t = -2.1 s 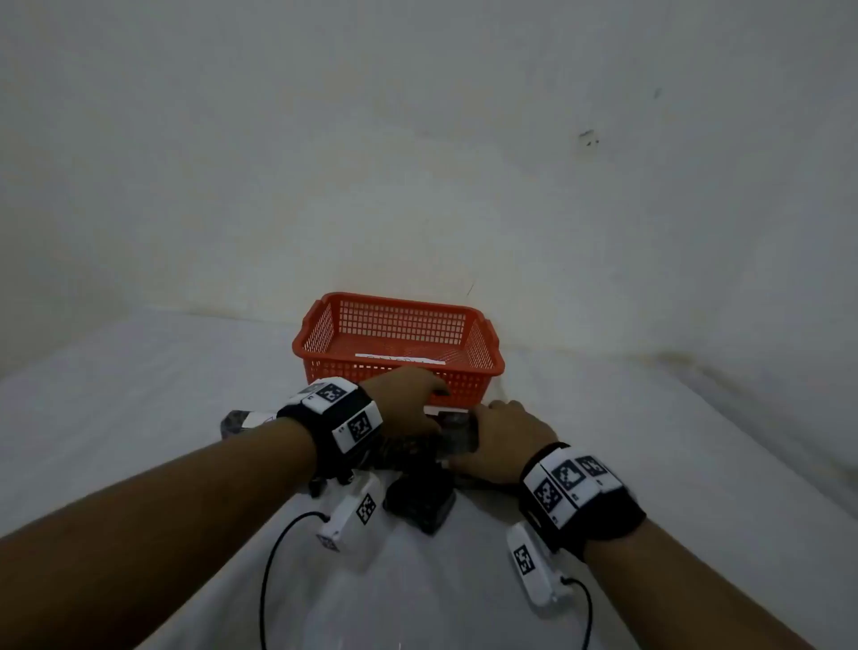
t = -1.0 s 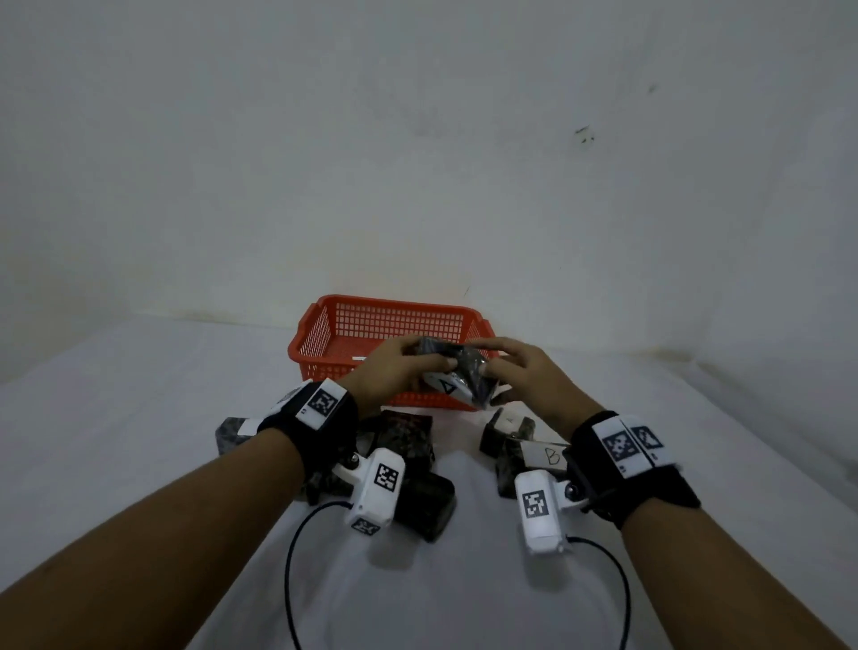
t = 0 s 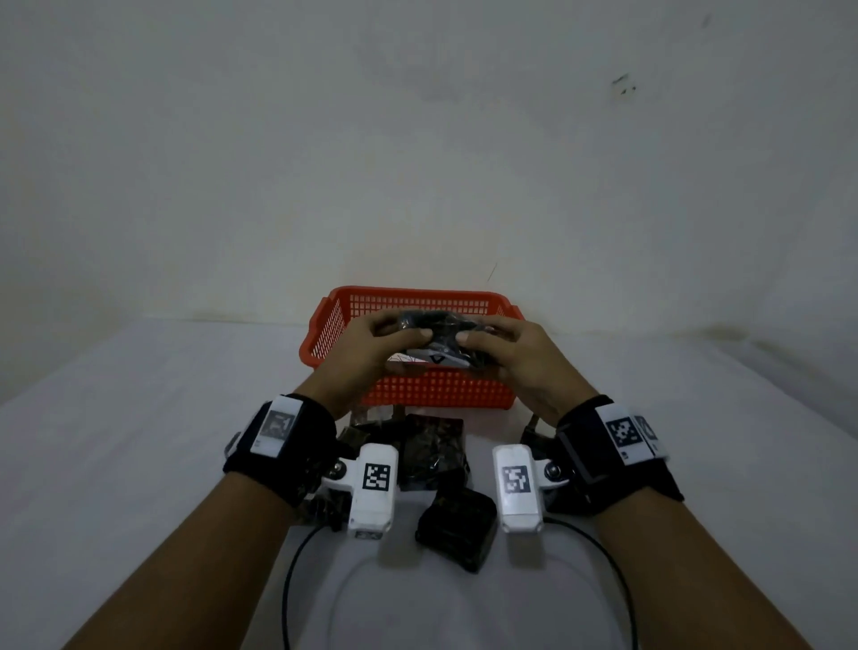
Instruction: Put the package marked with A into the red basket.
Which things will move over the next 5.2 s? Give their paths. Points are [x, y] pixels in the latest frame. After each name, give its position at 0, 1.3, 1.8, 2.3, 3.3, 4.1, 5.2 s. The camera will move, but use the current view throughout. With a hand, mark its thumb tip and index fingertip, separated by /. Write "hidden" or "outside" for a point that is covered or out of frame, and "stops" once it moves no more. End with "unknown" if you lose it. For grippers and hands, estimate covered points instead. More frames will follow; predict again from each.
squarish dark wrapped package with black A label: [441, 339] [434, 379] [439, 377] [428, 366] [436, 374] [437, 375] [431, 364]
left hand: [425, 334]/[431, 321] [421, 389]/[424, 353] [421, 384]/[424, 354] [413, 390]/[412, 343] [420, 397]/[414, 348] [410, 369]/[417, 343] [424, 367]/[432, 348]
right hand: [458, 336]/[457, 326] [447, 387]/[453, 358] [450, 378]/[454, 350] [449, 377]/[445, 357] [443, 383]/[446, 351] [450, 374]/[446, 352] [442, 375]/[436, 346]

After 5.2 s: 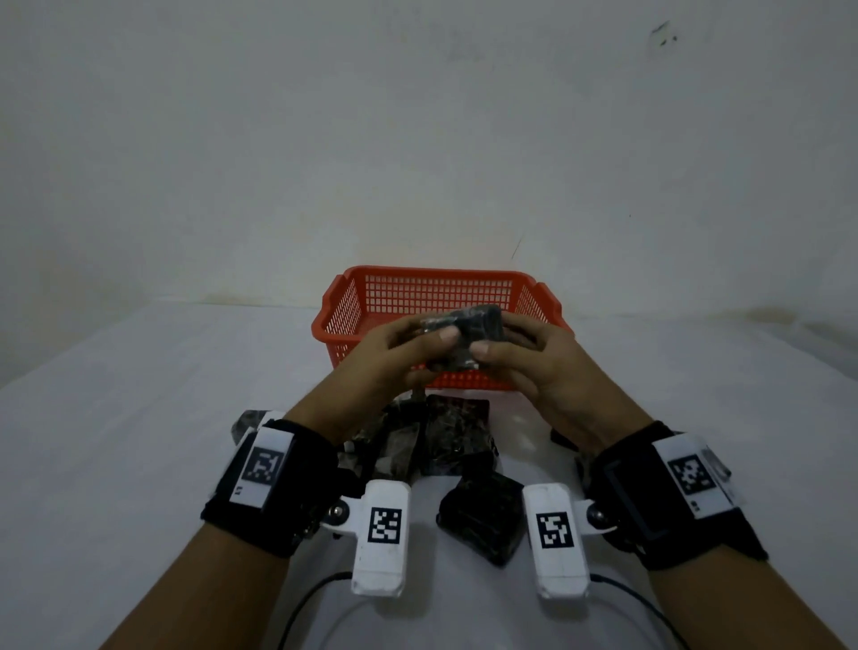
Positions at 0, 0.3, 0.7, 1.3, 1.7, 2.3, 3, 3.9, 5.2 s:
squarish dark wrapped package with black A label: [461, 336] [459, 343] [459, 344] [456, 354] [464, 337] [461, 349] [462, 347] [450, 320] [397, 267]
left hand: [455, 337]/[461, 320] [450, 344]/[458, 322] [454, 354]/[455, 317] [442, 337]/[439, 299] [453, 355]/[439, 291] [459, 344]/[447, 306] [452, 370]/[448, 303] [420, 309]/[405, 311] unknown
right hand: [475, 346]/[465, 318] [487, 334]/[468, 320] [472, 353]/[474, 311] [467, 363]/[480, 303] [483, 324]/[466, 333] [477, 343]/[459, 323] [485, 358]/[467, 311] [465, 331]/[460, 314] [407, 266]/[415, 273]

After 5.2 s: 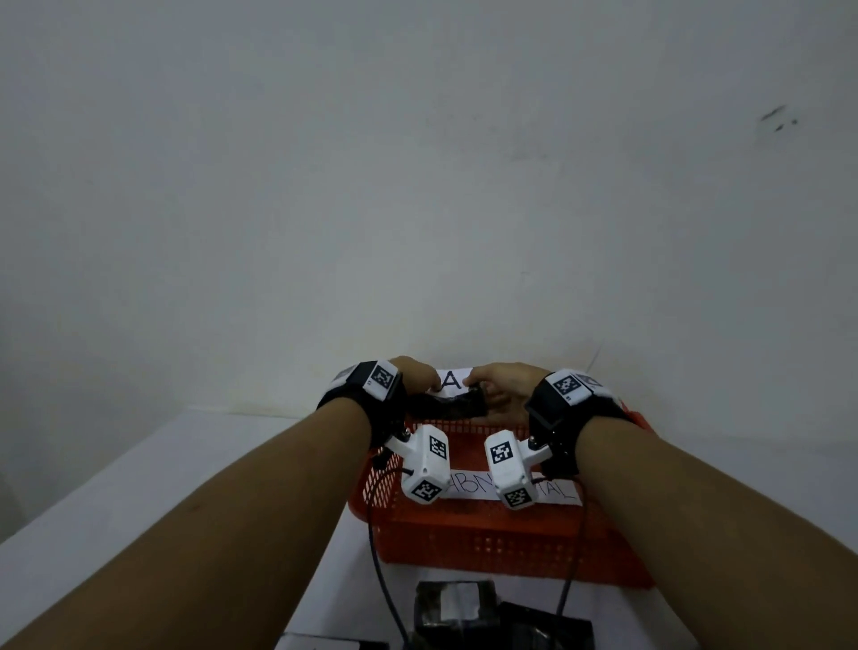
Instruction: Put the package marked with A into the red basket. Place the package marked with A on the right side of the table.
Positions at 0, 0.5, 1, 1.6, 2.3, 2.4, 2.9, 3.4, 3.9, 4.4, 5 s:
squarish dark wrapped package with black A label: [452, 393] [451, 427] [451, 435] [445, 438] stops
long narrow dark package with blue A label: [328, 643] [328, 643] [328, 643] [328, 643] [328, 643] [328, 643] [328, 643] outside [393, 607] [514, 592] [544, 590]
right hand: [462, 386]/[473, 393] [459, 418]/[476, 424] [458, 423]/[475, 429] [477, 351]/[495, 357] [389, 535]/[430, 430] [363, 591]/[404, 492] outside/[353, 582] outside/[357, 631] [447, 589]/[443, 560] [535, 600]/[525, 546] [568, 590]/[567, 545]

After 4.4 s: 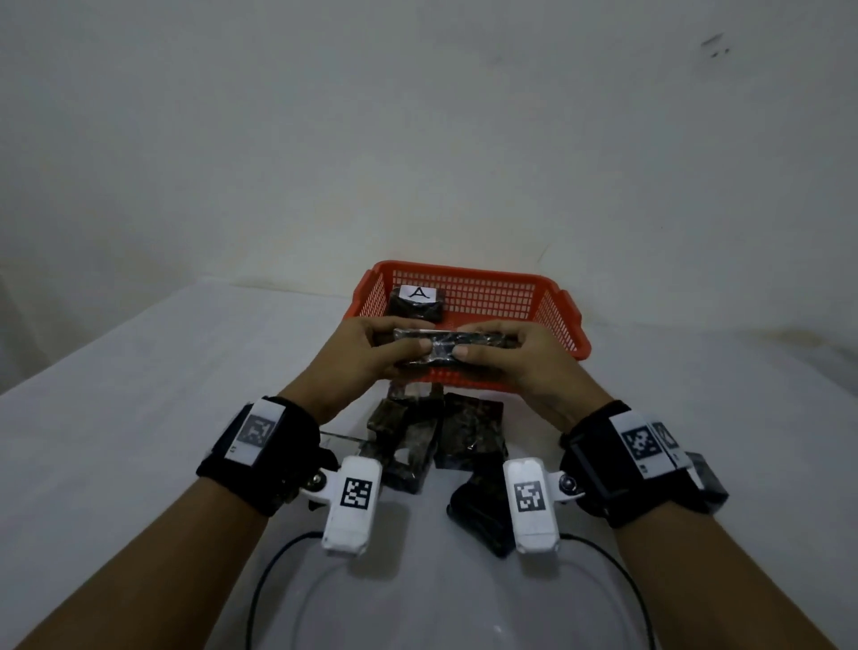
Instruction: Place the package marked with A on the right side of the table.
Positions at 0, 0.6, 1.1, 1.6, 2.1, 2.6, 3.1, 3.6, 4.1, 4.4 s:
long narrow dark package with blue A label: [446, 347] [464, 352] [470, 357] [469, 358] [470, 354] [473, 356] [471, 357] [467, 352] [472, 364] [469, 361]
left hand: [421, 344]/[432, 330] [445, 354]/[451, 335] [447, 363]/[454, 338] [440, 368]/[450, 333] [444, 354]/[449, 336] [440, 354]/[446, 334] [450, 361]/[450, 335] [446, 372]/[445, 330] [446, 359]/[454, 344] [442, 352]/[451, 343]
right hand: [459, 353]/[459, 336] [481, 357]/[487, 341] [484, 367]/[486, 347] [500, 358]/[492, 337] [496, 355]/[488, 338] [485, 360]/[485, 339] [495, 364]/[491, 337] [495, 354]/[483, 339] [489, 361]/[485, 350] [492, 363]/[486, 346]

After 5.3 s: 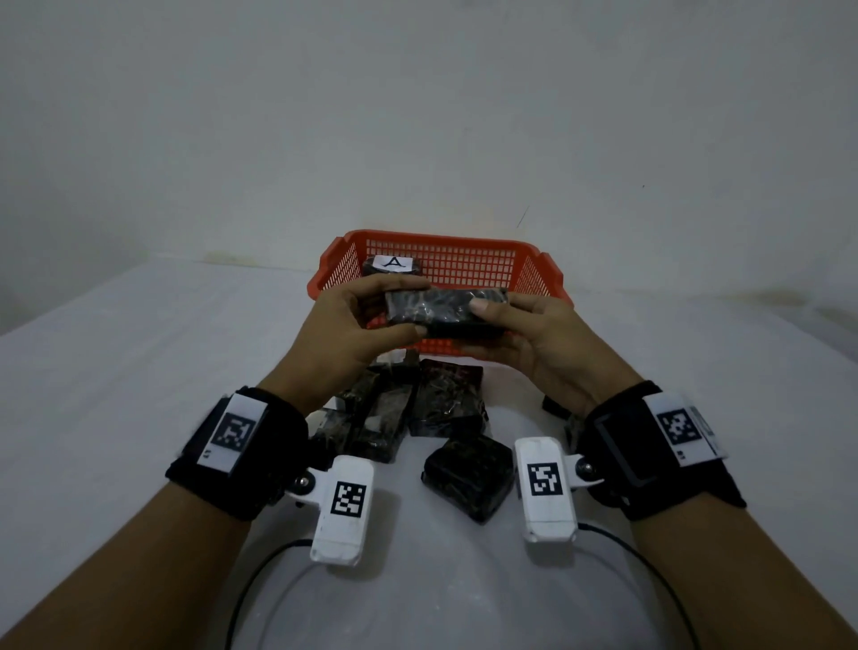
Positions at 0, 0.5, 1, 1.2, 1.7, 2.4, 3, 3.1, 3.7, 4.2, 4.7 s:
long narrow dark package with blue A label: [446, 312] [454, 323] [450, 314] [456, 310] [458, 303] [452, 319] [449, 322] [446, 321] [449, 321] [445, 330] [457, 313]
left hand: [419, 332]/[423, 286] [424, 316]/[436, 306] [407, 303]/[421, 295] [418, 317]/[429, 299] [421, 337]/[422, 296] [434, 314]/[448, 301] [439, 318]/[460, 299] [442, 318]/[459, 293] [446, 344]/[444, 286] [432, 300]/[430, 263] [453, 335]/[451, 269]
right hand: [477, 305]/[464, 302] [468, 314]/[461, 309] [471, 315]/[464, 300] [482, 303]/[474, 290] [484, 293]/[451, 298] [467, 316]/[439, 303] [459, 336]/[445, 301] [461, 332]/[447, 296] [453, 341]/[441, 295] [447, 332]/[451, 277] [464, 292]/[452, 306]

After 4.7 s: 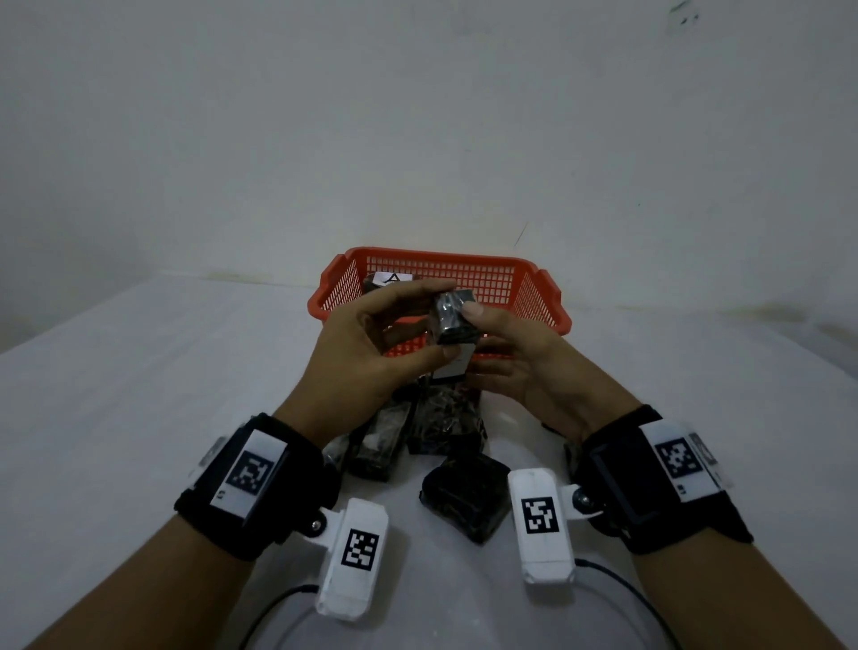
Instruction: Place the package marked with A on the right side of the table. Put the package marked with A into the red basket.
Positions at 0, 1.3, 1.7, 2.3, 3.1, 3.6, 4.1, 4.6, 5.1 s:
long narrow dark package with blue A label: [453, 331] [441, 346] [440, 317] [711, 299] [736, 353] [722, 357] stops
left hand: [450, 353]/[448, 287] [433, 319]/[463, 316] [402, 268]/[461, 327] [672, 274]/[671, 290] [711, 334]/[714, 343] unknown
right hand: [460, 310]/[448, 324] [455, 330]/[439, 328] [478, 337]/[468, 318] [768, 287]/[739, 300] [767, 346]/[771, 359] [747, 349]/[774, 361] [781, 330]/[787, 333] [663, 311]/[680, 271] [462, 386]/[459, 345]

